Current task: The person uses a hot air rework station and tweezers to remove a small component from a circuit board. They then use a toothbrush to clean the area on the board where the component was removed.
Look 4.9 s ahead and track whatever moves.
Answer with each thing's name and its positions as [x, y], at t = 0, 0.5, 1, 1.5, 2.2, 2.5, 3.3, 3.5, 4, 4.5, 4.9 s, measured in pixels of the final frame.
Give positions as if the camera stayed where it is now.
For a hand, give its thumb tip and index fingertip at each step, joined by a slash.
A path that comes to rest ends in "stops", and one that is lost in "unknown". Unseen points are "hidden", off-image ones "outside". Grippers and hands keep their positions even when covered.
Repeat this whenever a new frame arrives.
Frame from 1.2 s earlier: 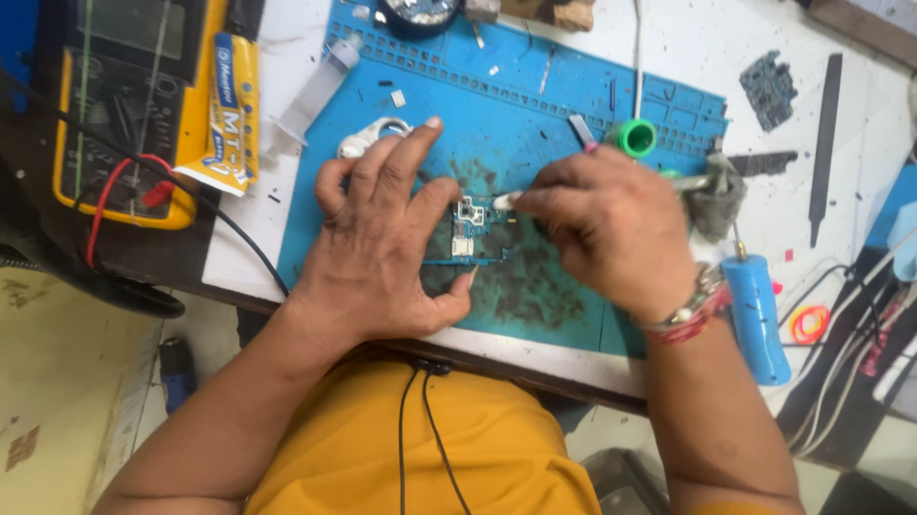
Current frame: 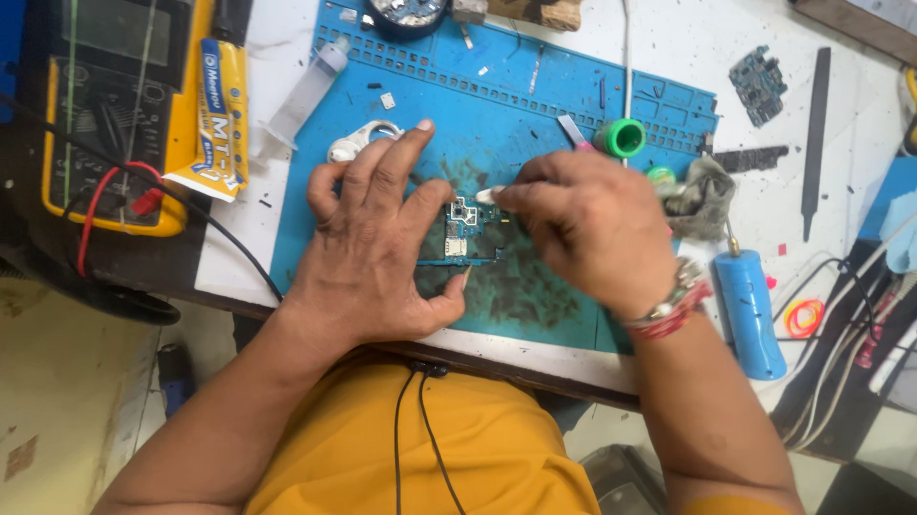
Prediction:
white toothbrush: [491, 196] [501, 195] [491, 200] [475, 202] [473, 204] [478, 204] [480, 220] [482, 220] [479, 223] [475, 237] [483, 223]
right hand: [527, 211]/[493, 200] [529, 214]/[502, 198] [526, 220]/[500, 203] [511, 224]/[486, 208] [507, 230]/[486, 209] [510, 231]/[489, 210] [506, 254]/[496, 231] stops

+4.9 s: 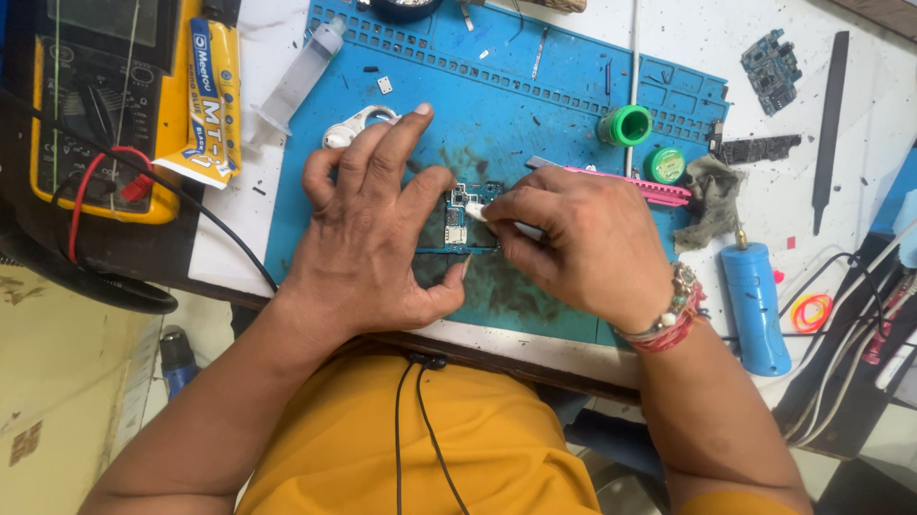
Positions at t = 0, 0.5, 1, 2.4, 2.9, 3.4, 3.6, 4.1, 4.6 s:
white toothbrush: [480, 212] [479, 205] [508, 170] [491, 188] [511, 176] [496, 192] [487, 206] [479, 271] [489, 271]
left hand: [455, 270]/[442, 184] [454, 269]/[441, 184] [453, 270]/[441, 184] [452, 269]/[439, 183] [452, 267]/[440, 179] [452, 276]/[442, 185] [449, 286]/[437, 190] [450, 322]/[434, 230] [453, 324]/[439, 234]
right hand: [503, 243]/[492, 223] [502, 231]/[492, 209] [517, 198]/[509, 180] [513, 221]/[503, 192] [521, 199]/[514, 177] [513, 228]/[500, 207] [508, 245]/[495, 223] [504, 298]/[493, 280] [508, 301]/[496, 284]

